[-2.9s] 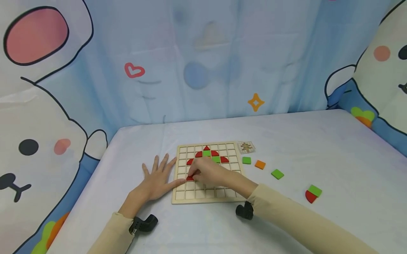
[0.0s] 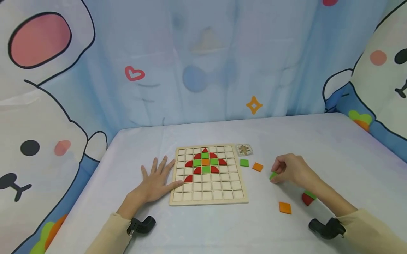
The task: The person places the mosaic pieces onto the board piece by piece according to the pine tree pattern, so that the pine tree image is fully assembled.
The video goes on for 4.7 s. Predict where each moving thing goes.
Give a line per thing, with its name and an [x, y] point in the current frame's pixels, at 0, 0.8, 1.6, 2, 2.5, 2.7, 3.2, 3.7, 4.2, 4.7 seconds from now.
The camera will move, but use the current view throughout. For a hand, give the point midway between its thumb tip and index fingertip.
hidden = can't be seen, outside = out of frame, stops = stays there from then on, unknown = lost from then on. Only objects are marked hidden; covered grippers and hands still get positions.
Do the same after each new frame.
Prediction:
green square tile: [273, 176] [223, 171] [197, 177] stops
right hand: [281, 176] [234, 172] [206, 174] [205, 175] [205, 176] [205, 176] [205, 177] [206, 177] [212, 176] [252, 165]

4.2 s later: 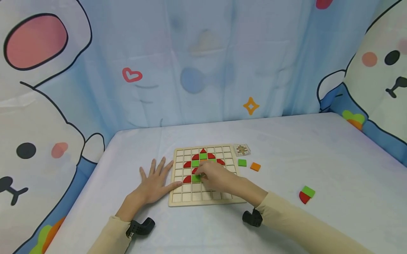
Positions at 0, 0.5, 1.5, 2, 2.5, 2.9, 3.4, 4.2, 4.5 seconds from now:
orange square tile: [255, 167] [255, 166] [254, 166] [255, 166] [254, 166] [229, 164] [204, 177] stops
right hand: [211, 176] [250, 164] [263, 167] [264, 167] [262, 166] [239, 164] [214, 174] stops

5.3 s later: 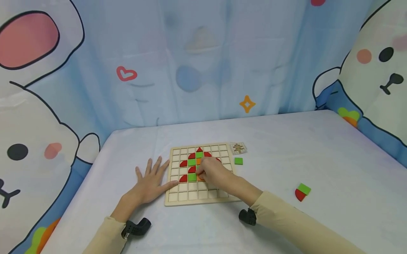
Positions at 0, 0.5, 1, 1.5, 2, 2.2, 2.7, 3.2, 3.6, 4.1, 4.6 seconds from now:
green square tile: [238, 161] [238, 161] [238, 161] [238, 161] [238, 160] [240, 161] [244, 163] [234, 162] [212, 174] [211, 177] [209, 177]
right hand: [210, 174] [211, 176] [227, 163] [244, 158] [247, 160] [248, 162] [253, 163] [244, 163] [221, 172] stops

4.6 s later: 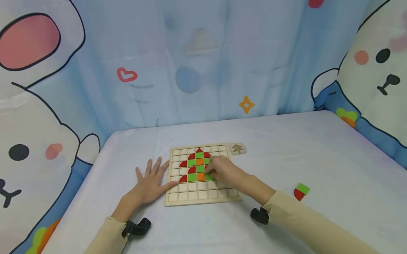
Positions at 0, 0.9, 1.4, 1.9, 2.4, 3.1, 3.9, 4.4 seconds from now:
red quarter-circle tile: [298, 195] [298, 195] [298, 195] [298, 195] [300, 194] [296, 192] [293, 190] [281, 182]
right hand: [219, 173] [224, 174] [261, 186] [294, 196] [299, 195] [298, 191] [297, 190] [286, 184]

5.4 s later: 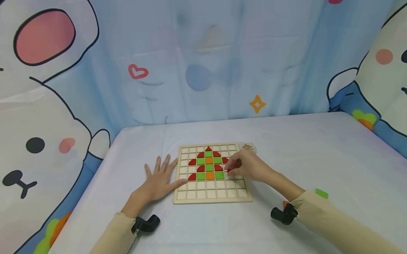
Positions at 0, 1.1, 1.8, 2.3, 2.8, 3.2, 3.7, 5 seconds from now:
green square tile: [322, 193] [322, 193] [322, 193] [322, 193] [322, 193] [322, 193] [320, 193] [249, 179]
right hand: [238, 172] [236, 172] [237, 172] [246, 172] [293, 172] [325, 186] [325, 190] [257, 176]

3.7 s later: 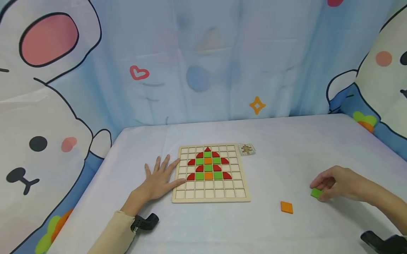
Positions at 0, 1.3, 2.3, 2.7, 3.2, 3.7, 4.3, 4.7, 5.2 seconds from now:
green square tile: [317, 193] [246, 178] [208, 185] stops
right hand: [323, 191] [254, 176] [217, 181] [216, 182] [216, 184] [218, 183] [232, 190] [272, 201] [292, 205]

